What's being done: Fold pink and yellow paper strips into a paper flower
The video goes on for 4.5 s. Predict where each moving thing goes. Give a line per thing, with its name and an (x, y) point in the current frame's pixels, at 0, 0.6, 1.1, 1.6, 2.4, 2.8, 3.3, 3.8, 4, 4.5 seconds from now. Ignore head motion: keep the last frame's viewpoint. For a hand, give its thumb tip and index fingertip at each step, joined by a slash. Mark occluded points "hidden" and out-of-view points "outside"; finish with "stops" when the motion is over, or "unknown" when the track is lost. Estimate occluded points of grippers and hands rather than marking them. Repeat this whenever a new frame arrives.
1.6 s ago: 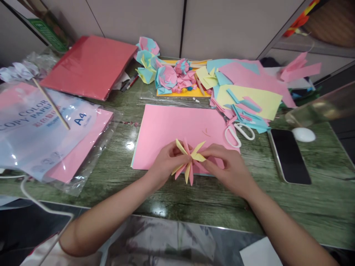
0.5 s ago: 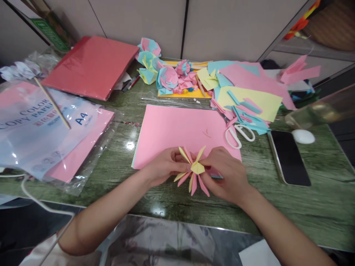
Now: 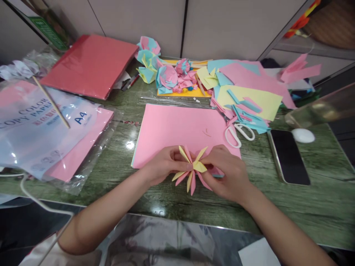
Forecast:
pink and yellow paper flower: (192, 168) (191, 168) (194, 157) (194, 157) (192, 155) (194, 153) (192, 152) (196, 153) (196, 154) (196, 158)
left hand: (194, 168)/(195, 160) (196, 168)/(192, 163) (196, 162)/(197, 159) (198, 163)/(199, 158) (195, 167)/(199, 160) (197, 165)/(201, 160) (196, 162)/(198, 154) (197, 158)/(195, 154) (196, 159)/(194, 155) (197, 164)/(196, 158)
right hand: (202, 167)/(199, 168) (201, 168)/(199, 170) (203, 159)/(202, 157) (202, 160)/(199, 148) (199, 163)/(193, 159) (199, 161)/(194, 155) (201, 158)/(200, 149) (202, 154)/(201, 151) (201, 155)/(201, 154) (204, 162)/(202, 163)

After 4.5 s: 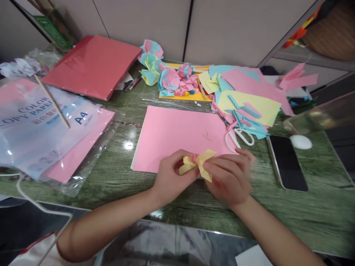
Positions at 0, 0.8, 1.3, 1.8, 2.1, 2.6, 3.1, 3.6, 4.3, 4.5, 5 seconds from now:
pink and yellow paper flower: (197, 163) (197, 163) (195, 162) (196, 162) (195, 159) (191, 155) (200, 161) (197, 160) stops
left hand: (198, 168)/(197, 162) (196, 169)/(195, 161) (197, 169)/(194, 160) (199, 167)/(196, 161) (198, 164)/(195, 155) (192, 156)/(193, 152) (196, 176)/(203, 149) (201, 159)/(199, 151) (198, 155)/(198, 148) (198, 155)/(197, 147) (198, 156)/(193, 151)
right hand: (205, 167)/(204, 168) (210, 181)/(207, 189) (207, 177)/(207, 176) (205, 177)/(205, 186) (202, 172)/(204, 179) (210, 154)/(214, 149) (215, 153)/(217, 149) (202, 156)/(200, 152) (200, 153)/(198, 148) (201, 153)/(199, 148) (201, 153)/(200, 152)

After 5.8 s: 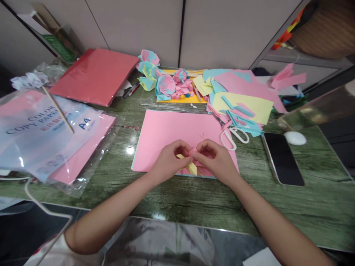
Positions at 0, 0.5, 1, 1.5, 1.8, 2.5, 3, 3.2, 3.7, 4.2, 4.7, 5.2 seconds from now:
pink and yellow paper flower: (192, 161) (192, 161) (194, 153) (193, 157) (192, 158) (192, 159) (192, 160) (192, 161) (191, 162) (191, 162) (189, 161) (189, 160)
left hand: (195, 157)/(192, 154) (194, 158)/(190, 156) (196, 161)/(190, 141) (196, 163)/(195, 154) (195, 159)/(195, 153) (195, 162)/(193, 155) (194, 167)/(191, 158) (192, 169)/(191, 161) (193, 168)/(192, 161) (194, 167)/(190, 160) (191, 167)/(189, 158) (188, 165)/(188, 157)
right hand: (194, 153)/(197, 153) (194, 157)/(195, 154) (204, 148)/(207, 147) (201, 154)/(206, 152) (198, 153)/(201, 151) (196, 158)/(203, 158) (200, 157)/(201, 148) (199, 159)/(202, 155) (202, 161)/(200, 162) (196, 159)/(201, 158) (197, 158)/(199, 155) (196, 158)/(197, 157)

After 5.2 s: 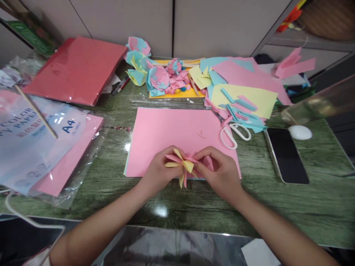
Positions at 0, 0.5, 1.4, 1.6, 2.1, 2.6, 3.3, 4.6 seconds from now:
pink and yellow paper flower: (185, 164) (185, 164) (192, 155) (193, 158) (192, 157) (193, 156) (193, 156) (191, 163)
left hand: (185, 170)/(185, 161) (188, 170)/(185, 161) (196, 161)/(192, 153) (196, 163)/(192, 153) (195, 161)/(191, 152) (196, 161)/(194, 152) (195, 162)/(195, 154) (190, 168)/(193, 160)
right hand: (193, 162)/(194, 161) (190, 163)/(193, 160) (200, 153)/(202, 152) (199, 155)/(201, 154) (201, 156)/(200, 156) (199, 155)/(201, 159) (199, 155)/(201, 158) (207, 173)/(204, 171)

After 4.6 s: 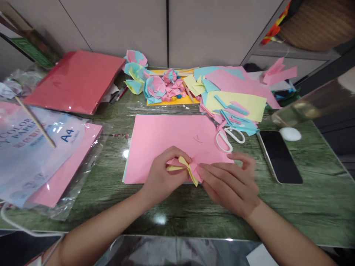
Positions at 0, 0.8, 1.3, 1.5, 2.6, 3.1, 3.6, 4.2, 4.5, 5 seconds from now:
left hand: (188, 172)/(190, 164) (195, 168)/(191, 162) (194, 165)/(192, 158) (191, 165)/(193, 161) (194, 170)/(191, 163) (193, 168)/(191, 161) (192, 171)/(189, 164) (185, 171)/(189, 162) (189, 171)/(190, 163) (195, 168)/(189, 151)
right hand: (204, 177)/(201, 175) (199, 164)/(200, 167) (199, 161)/(198, 161) (199, 163)/(197, 164) (195, 166)/(199, 169) (195, 163)/(195, 167) (193, 166)/(196, 165) (201, 166)/(192, 166) (198, 166)/(192, 166) (199, 162)/(196, 161)

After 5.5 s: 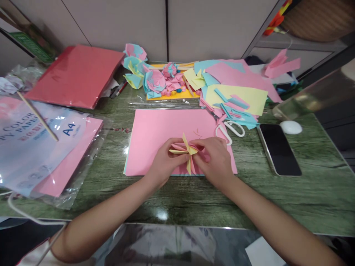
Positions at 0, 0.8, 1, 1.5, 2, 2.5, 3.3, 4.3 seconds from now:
pink and yellow paper flower: (189, 151) (183, 146) (183, 144) (187, 147) (188, 158) (186, 158) (184, 157) (184, 162)
left hand: (192, 156)/(187, 143) (183, 147)/(180, 137) (183, 147)/(180, 136) (187, 150)/(183, 140) (180, 143)/(182, 132) (192, 154)/(187, 150) (187, 150)/(184, 146) (187, 156)/(184, 150)
right hand: (195, 151)/(191, 145) (197, 147)/(193, 145) (193, 153)/(190, 149) (198, 146)/(195, 144) (199, 150)/(191, 144) (192, 152)/(194, 148) (189, 153)/(188, 148) (189, 153)/(190, 155)

